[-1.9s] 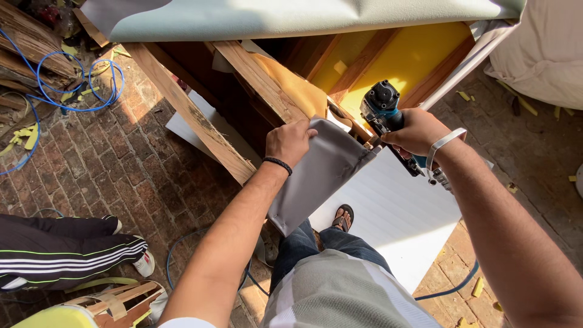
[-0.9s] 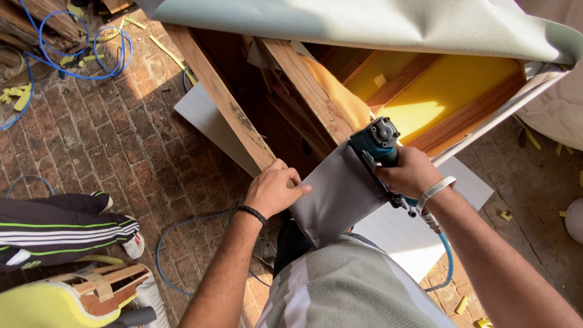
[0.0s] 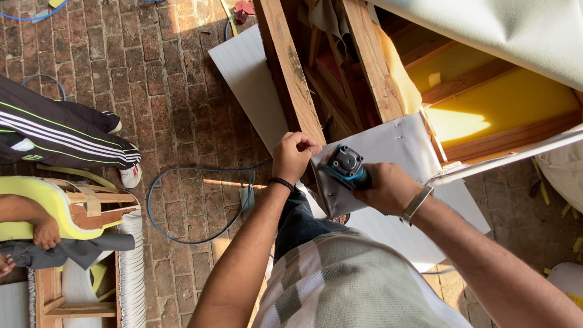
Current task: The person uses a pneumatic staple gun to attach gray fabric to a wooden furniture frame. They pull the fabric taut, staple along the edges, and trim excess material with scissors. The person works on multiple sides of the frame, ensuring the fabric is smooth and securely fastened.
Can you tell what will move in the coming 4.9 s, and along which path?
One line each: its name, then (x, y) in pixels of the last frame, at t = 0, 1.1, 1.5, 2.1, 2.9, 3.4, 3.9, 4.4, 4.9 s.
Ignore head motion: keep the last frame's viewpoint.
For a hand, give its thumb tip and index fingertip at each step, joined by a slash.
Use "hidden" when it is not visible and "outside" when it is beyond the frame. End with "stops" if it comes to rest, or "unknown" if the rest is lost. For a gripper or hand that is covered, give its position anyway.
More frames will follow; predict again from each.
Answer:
blue pneumatic staple gun: (352, 173) (432, 199) (495, 220) (449, 202) (444, 189) (465, 191) (473, 193) (460, 189) (461, 209)
small gray fabric piece: (387, 157) (366, 181) (392, 213) (390, 210) (387, 206) stops
left hand: (316, 145)/(309, 141) (325, 142)/(326, 136) (431, 175)/(432, 174) (425, 148)/(447, 148) (412, 114)/(420, 120) (408, 113)/(412, 118) (410, 129)/(400, 138) (422, 127)/(409, 123) (413, 132)/(419, 125)
right hand: (357, 194)/(363, 184) (420, 208)/(427, 199) (507, 214)/(509, 222) (477, 190)/(481, 201) (474, 180)/(467, 192) (491, 185)/(488, 196) (496, 181)/(491, 192) (458, 184)/(475, 177) (448, 190)/(454, 199)

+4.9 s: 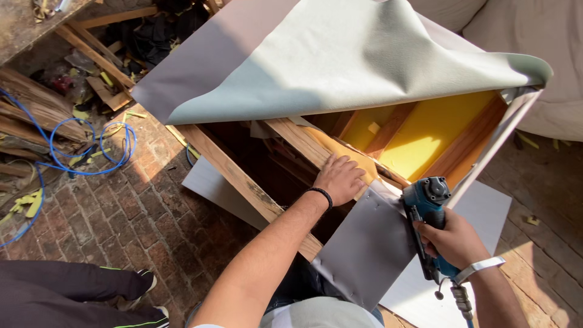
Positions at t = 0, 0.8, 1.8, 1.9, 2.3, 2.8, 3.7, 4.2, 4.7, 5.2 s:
blue pneumatic staple gun: (430, 219) (435, 236) (441, 315) (436, 288) (348, 154) (319, 169) stops
large gray fabric sheet: (319, 59) (305, 38) (354, 89) (352, 91) (385, 103) (385, 103) (445, 149) (443, 159) (461, 162) (474, 159)
left hand: (361, 182)/(362, 172) (286, 110)/(285, 111) (357, 242)/(361, 242) (355, 244)/(357, 243) (316, 242)/(319, 241) (354, 202)/(360, 209) (411, 275)/(405, 275) (406, 288)/(402, 288) (404, 283)/(401, 282) (406, 314)/(413, 315)
right hand: (413, 224)/(421, 227) (405, 224)/(419, 232) (425, 295)/(439, 295) (418, 280)/(448, 277) (329, 165)/(352, 143) (388, 279)/(396, 291) (395, 293)/(390, 297) (390, 309)/(378, 301) (402, 323)/(396, 319) (389, 319)/(385, 318)

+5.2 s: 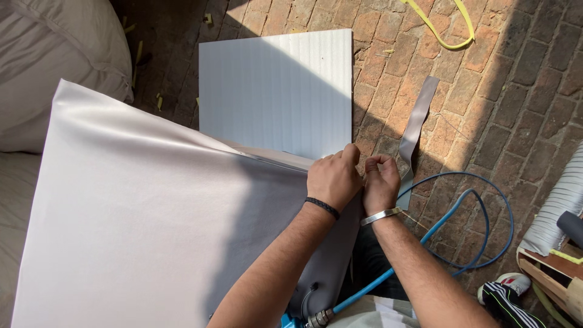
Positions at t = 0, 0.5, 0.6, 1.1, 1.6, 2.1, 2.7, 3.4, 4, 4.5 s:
blue pneumatic staple gun: (288, 322) (288, 322) (288, 322) (288, 322) outside (344, 327) (379, 183) (374, 176) (369, 192) (264, 253)
large gray fabric sheet: (169, 232) (169, 245) (165, 246) (144, 286) (156, 324) (181, 312) (210, 291) (208, 289) outside outside
left hand: (355, 165)/(352, 160) (348, 171)/(336, 180) (343, 173)/(333, 178) (343, 188)/(329, 174) (351, 184)/(337, 172) (340, 176)/(328, 161) (338, 177)/(326, 157) (337, 179)/(327, 156) (332, 218)/(308, 194) outside
right hand: (368, 159)/(369, 162) (360, 154)/(367, 159) (353, 153)/(360, 158) (341, 156)/(351, 157) outside outside (377, 196)/(374, 188) (370, 188)/(370, 188) (366, 209)/(367, 190) (286, 260)/(252, 261)

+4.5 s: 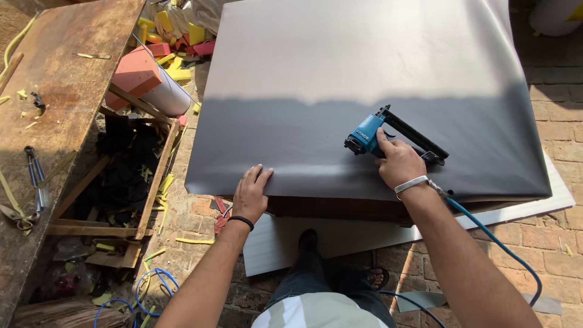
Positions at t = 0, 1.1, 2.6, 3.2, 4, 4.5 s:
blue pneumatic staple gun: (392, 138) (387, 145) (363, 163) (279, 214) (243, 210) (238, 206)
large gray fabric sheet: (364, 96) (297, 109) (299, 119) (277, 123) (254, 138) (239, 140)
left hand: (259, 192)/(269, 168) (259, 190)/(260, 189) (268, 185)/(280, 158) (273, 179)/(289, 152) (233, 179)/(252, 158) (235, 174)/(252, 160)
right hand: (378, 162)/(377, 131) (280, 193)/(283, 189) (366, 183)/(387, 160) (275, 215)/(276, 216) (245, 212)/(246, 220) (240, 210)/(244, 215)

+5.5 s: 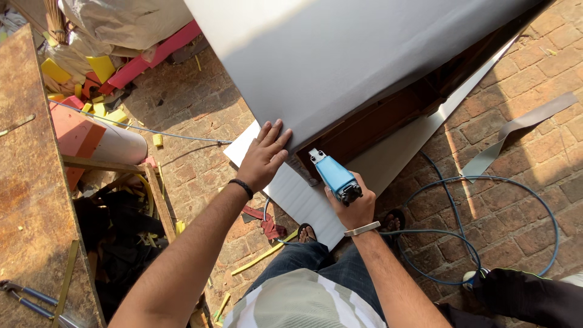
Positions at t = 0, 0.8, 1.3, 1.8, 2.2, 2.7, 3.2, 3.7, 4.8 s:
blue pneumatic staple gun: (336, 179) (431, 137) (444, 98) (456, 85) (448, 86) (425, 97) (411, 100) (382, 110) (315, 134)
large gray fabric sheet: (337, 46) (337, 46) outside outside outside outside outside outside outside
left hand: (288, 154)/(291, 130) (347, 112)/(347, 85) (388, 108)/(369, 113) (390, 102)/(368, 105) (404, 73)/(399, 28) (393, 60)/(404, 14) (383, 73)/(393, 29) (332, 96)/(339, 61) (257, 109)/(270, 85)
right hand: (330, 186)/(339, 177) (405, 143)/(407, 153) (412, 86)/(418, 103) (415, 80)/(428, 86) (415, 77)/(426, 82) (413, 106)/(421, 100) (401, 113)/(408, 118) (374, 121)/(380, 114) (317, 139)/(319, 130)

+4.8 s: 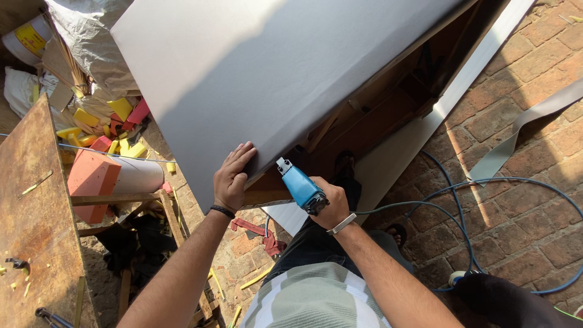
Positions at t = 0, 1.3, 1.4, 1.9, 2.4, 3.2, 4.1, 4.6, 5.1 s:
blue pneumatic staple gun: (302, 188) (371, 146) (375, 149) (435, 153) (500, 99) (464, 102) (442, 121) (437, 60) (418, 39)
large gray fabric sheet: (264, 64) (279, 51) (281, 52) (281, 45) outside outside (356, 14) stops
left hand: (242, 176)/(253, 149) (308, 162)/(308, 114) (308, 162)/(308, 115) (358, 133)/(355, 95) (444, 68)/(456, 26) (427, 76)/(451, 24) (377, 124)/(378, 81) (370, 149)/(357, 111) (374, 168)/(362, 118)
right hand: (306, 192)/(306, 183) (358, 164)/(360, 161) (361, 165)/(361, 158) (413, 165)/(415, 163) (476, 108)/(484, 100) (447, 117)/(450, 105) (427, 134)/(428, 132) (427, 86)/(434, 40) (402, 68)/(403, 33)

